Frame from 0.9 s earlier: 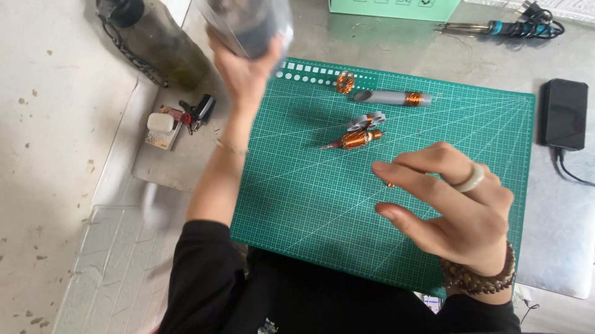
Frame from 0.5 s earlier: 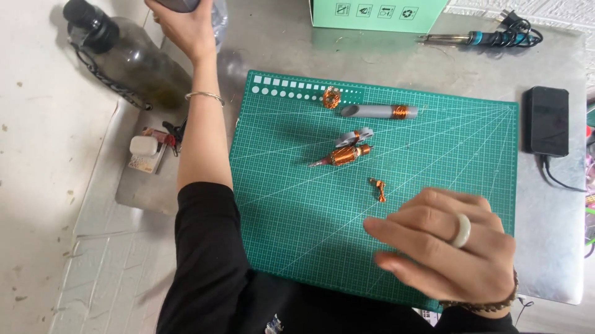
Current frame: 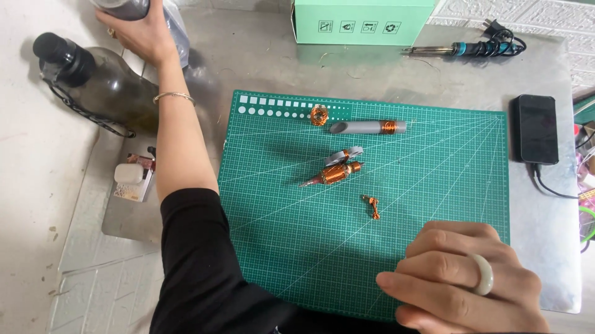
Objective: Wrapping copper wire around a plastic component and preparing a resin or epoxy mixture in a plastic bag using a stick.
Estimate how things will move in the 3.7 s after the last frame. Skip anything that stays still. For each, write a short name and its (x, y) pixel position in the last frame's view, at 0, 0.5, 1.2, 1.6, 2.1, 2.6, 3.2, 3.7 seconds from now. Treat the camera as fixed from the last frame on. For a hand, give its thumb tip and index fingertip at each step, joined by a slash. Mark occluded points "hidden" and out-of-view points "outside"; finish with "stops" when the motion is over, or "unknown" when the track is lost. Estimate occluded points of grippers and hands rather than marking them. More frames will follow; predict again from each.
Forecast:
clear plastic bottle: (153, 23) (152, 29) (159, 41) (170, 52) (174, 75) stops
left hand: outside/(95, 6) outside/(80, 2) outside/(77, 11) (158, 7)/(106, 8) (318, 122)/(320, 121) (329, 138)/(318, 153) (353, 165)/(349, 144) (351, 159)/(349, 145)
right hand: (383, 297)/(378, 281) outside/(391, 317) outside outside (459, 143)/(445, 144) (384, 149)/(382, 146) (381, 153)/(379, 148) (372, 160)/(370, 157)

